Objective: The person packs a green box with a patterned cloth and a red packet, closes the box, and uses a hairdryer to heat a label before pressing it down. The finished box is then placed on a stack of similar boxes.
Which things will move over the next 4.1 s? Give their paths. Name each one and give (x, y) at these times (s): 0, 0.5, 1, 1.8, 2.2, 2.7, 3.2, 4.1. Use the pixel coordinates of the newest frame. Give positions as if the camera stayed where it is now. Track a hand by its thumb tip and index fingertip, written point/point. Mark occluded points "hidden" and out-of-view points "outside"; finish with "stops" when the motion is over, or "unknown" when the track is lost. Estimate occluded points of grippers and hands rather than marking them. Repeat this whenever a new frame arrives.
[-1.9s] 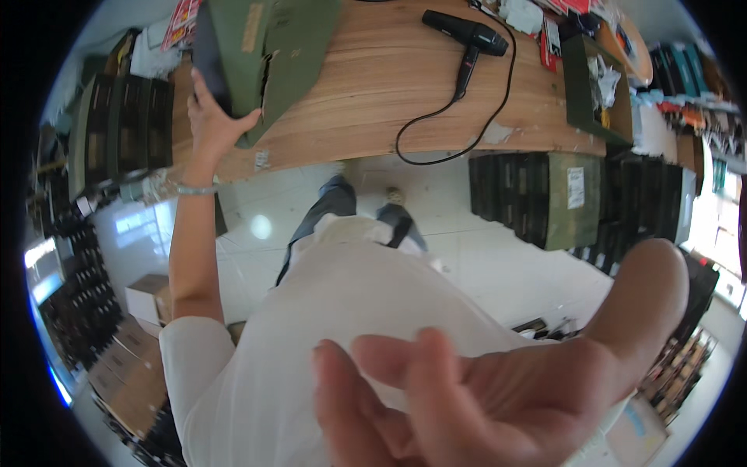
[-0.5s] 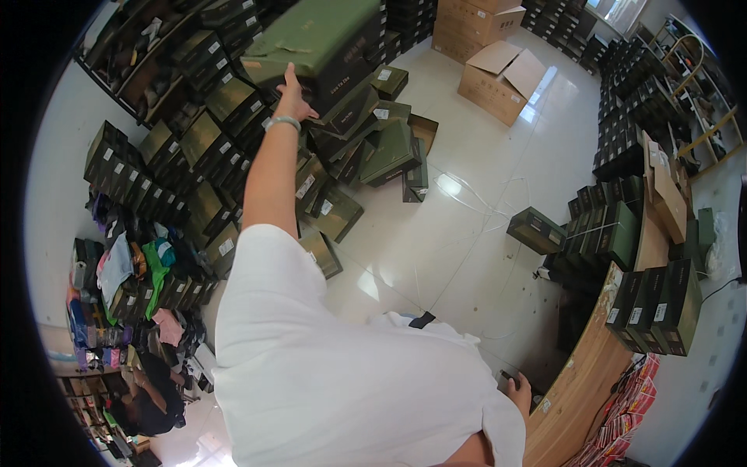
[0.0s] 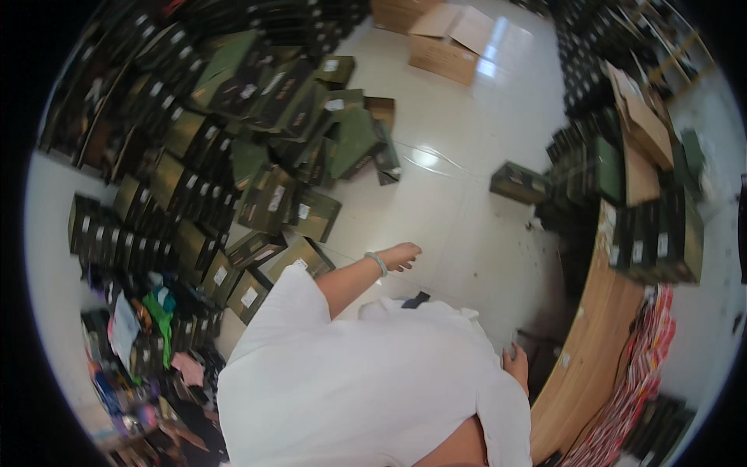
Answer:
green shoebox: (519, 183) (519, 183) (519, 183) (519, 183) (519, 183) (519, 183) (520, 184) (607, 226)
left hand: (422, 247)/(421, 245) (556, 465)/outside outside (573, 295)/(575, 284) (510, 210)/(513, 187) (514, 191)/(524, 169) (509, 197)/(521, 177) (587, 211)/(610, 210)
right hand: (504, 352)/(514, 343) (494, 377)/(502, 371) (500, 411)/(506, 406) (508, 405)/(512, 403) (589, 301)/(593, 308) (602, 294)/(600, 302) (596, 307)/(596, 316) (589, 292)/(586, 285)

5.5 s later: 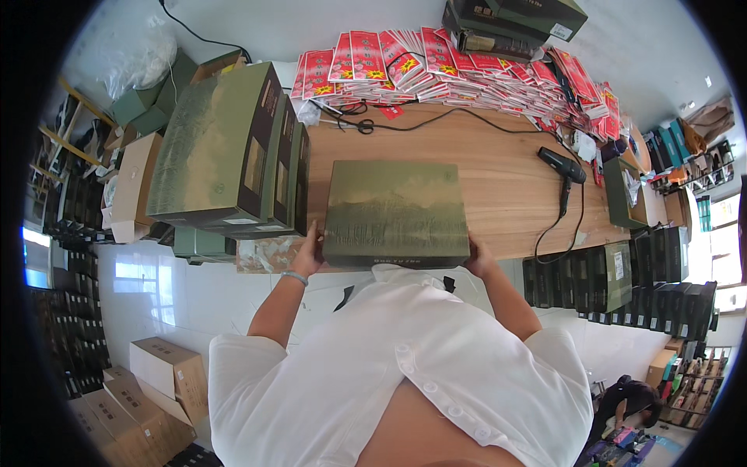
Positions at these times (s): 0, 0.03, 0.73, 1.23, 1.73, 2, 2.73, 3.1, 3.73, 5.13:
green shoebox: (394, 212) (395, 212) (395, 190) (378, 193) (345, 184) (375, 177) stops
green shoebox with shipping label: (616, 276) (616, 276) (616, 276) (616, 276) (616, 276) (616, 276) (616, 276) (616, 274) (604, 278) (482, 212)
left hand: (310, 223)/(330, 228) (306, 220)/(328, 225) (329, 238)/(323, 228) (317, 249)/(313, 237) (297, 242)/(288, 238) (392, 222)/(376, 203) (583, 255)/(579, 247) (593, 259)/(592, 243) (592, 253)/(577, 247) (480, 269)/(467, 264)
right hand: (470, 231)/(455, 232) (471, 230)/(456, 228) (440, 127)/(455, 119) (385, 172)/(396, 156) (507, 240)/(512, 231) (555, 297)/(552, 299) (598, 323)/(585, 326) (598, 324)/(583, 324) (595, 313)/(587, 302) (531, 213)/(529, 209)

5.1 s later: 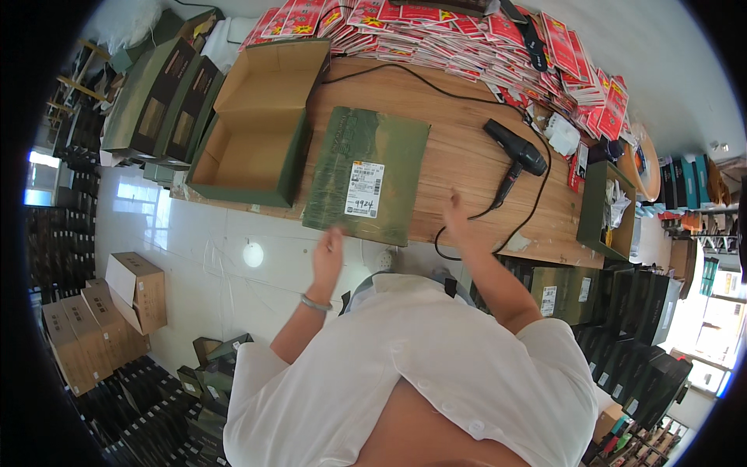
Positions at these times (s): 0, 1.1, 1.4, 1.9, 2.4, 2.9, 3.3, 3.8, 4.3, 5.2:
green shoebox with shipping label: (368, 175) (419, 155) (438, 126) (433, 117) (433, 125) (436, 113) (419, 131) (424, 135) (421, 126) (396, 117)
white patterned tissue paper: hidden hidden (467, 83) (467, 83) (456, 74) (442, 48) (426, 72) (429, 85) (502, 18) (284, 87)
black and grey sneaker: hidden hidden (424, 131) (424, 131) (424, 131) (424, 131) (424, 131) (424, 131) (420, 137) (374, 122)
left hand: (343, 237)/(338, 228) (332, 124)/(350, 148) (329, 87)/(357, 90) (377, 193)/(375, 179) (372, 199)/(372, 195) (384, 196)/(380, 196) (365, 199)/(358, 195) (356, 154)/(354, 130) (392, 124)/(358, 84) (241, 112)/(245, 121)
right hand: (441, 193)/(452, 189) (502, 170)/(480, 191) (533, 114)/(510, 115) (444, 135)/(459, 117) (462, 74)/(471, 78) (451, 86)/(453, 78) (454, 107)/(464, 104) (454, 102)/(454, 88) outside outside

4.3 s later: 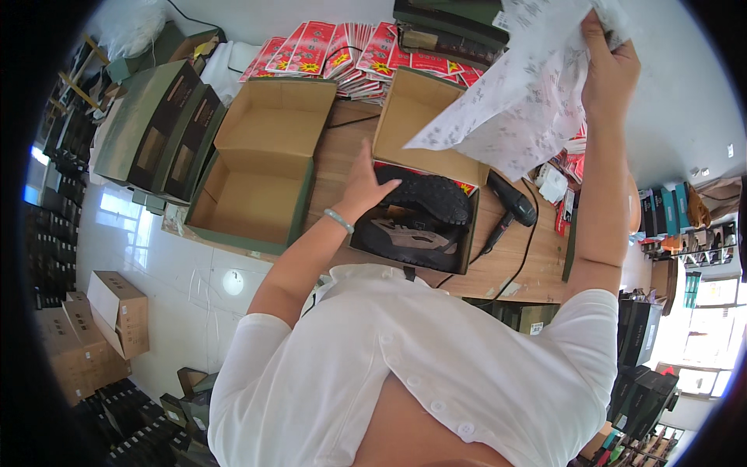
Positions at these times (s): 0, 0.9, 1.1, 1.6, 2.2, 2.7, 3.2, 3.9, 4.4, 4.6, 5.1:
white patterned tissue paper: (519, 99) (298, 141) (258, 145) (267, 183) (300, 180) (300, 184) (300, 184) (294, 179) stops
black and grey sneaker: (420, 194) (400, 191) stops
left hand: (395, 182)/(362, 141) (239, 161)/(243, 169) (204, 149)/(216, 156) (216, 197)/(220, 206) (249, 215)/(248, 206) (253, 214)/(251, 202) (257, 258)/(274, 225) (266, 165)/(257, 166) (243, 157)/(237, 151) (254, 174)/(256, 153) (245, 175)/(257, 153)
right hand: (597, 35)/(595, 30) (319, 44)/(345, 44) (289, 12)/(301, 19) (312, 121)/(324, 120) (300, 247)/(303, 214) (294, 264)/(297, 226) (300, 271)/(298, 232) (316, 195)/(320, 165) (329, 191)/(324, 166) stops

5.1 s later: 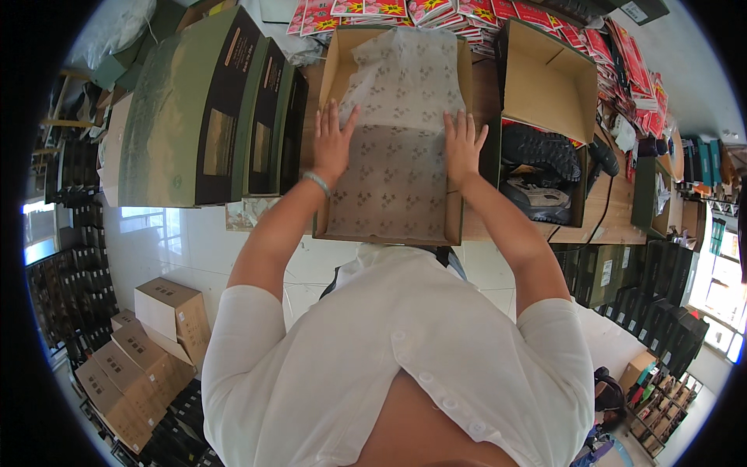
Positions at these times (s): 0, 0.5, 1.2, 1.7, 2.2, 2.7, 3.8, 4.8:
green shoebox: (392, 152) (392, 152) (392, 152) (392, 152) (392, 152) (392, 152) (421, 142) (418, 142)
white patterned tissue paper: (397, 135) (396, 136) (395, 140) (393, 143) (435, 101) stops
black and grey sneaker: (537, 200) (537, 200) (537, 200) (537, 200) (537, 200) (522, 200) (418, 208) (433, 210)
left hand: (342, 135)/(358, 108) (372, 214)/(370, 169) (372, 188)/(336, 149) (368, 213)/(370, 165) (354, 218)/(353, 198) (378, 207)/(377, 193) (360, 201)/(344, 183) (387, 199)/(390, 193)
right hand: (452, 144)/(448, 116) (410, 215)/(415, 167) (419, 180)/(432, 157) (415, 213)/(423, 170) (518, 203)/(540, 184) (533, 199)/(547, 190) (421, 192)/(441, 183) (433, 149)/(436, 148)

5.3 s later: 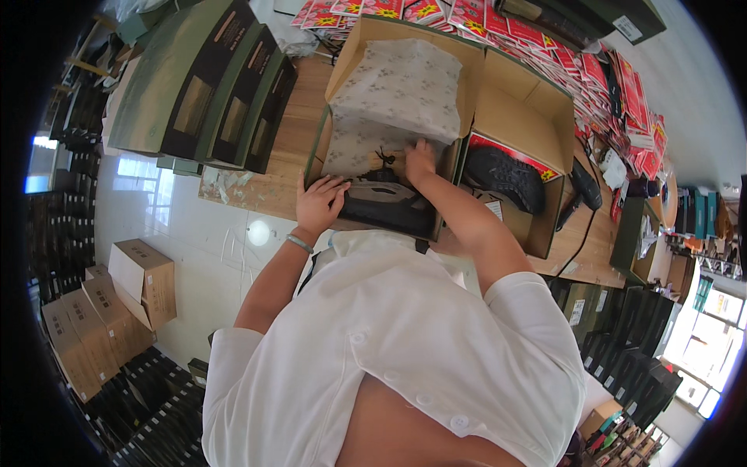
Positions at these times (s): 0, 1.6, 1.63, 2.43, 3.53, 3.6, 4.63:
black and grey sneaker: (505, 177) (382, 157) stops
small white printed card: (494, 210) (494, 210) (494, 210) (494, 210) (386, 116) (382, 121) hidden
right hand: (408, 159)/(407, 150) (384, 165)/(383, 127) (385, 163)/(383, 126) (401, 168)/(398, 147) (406, 124)/(408, 114) (398, 124)/(401, 113) (508, 171)/(517, 151)

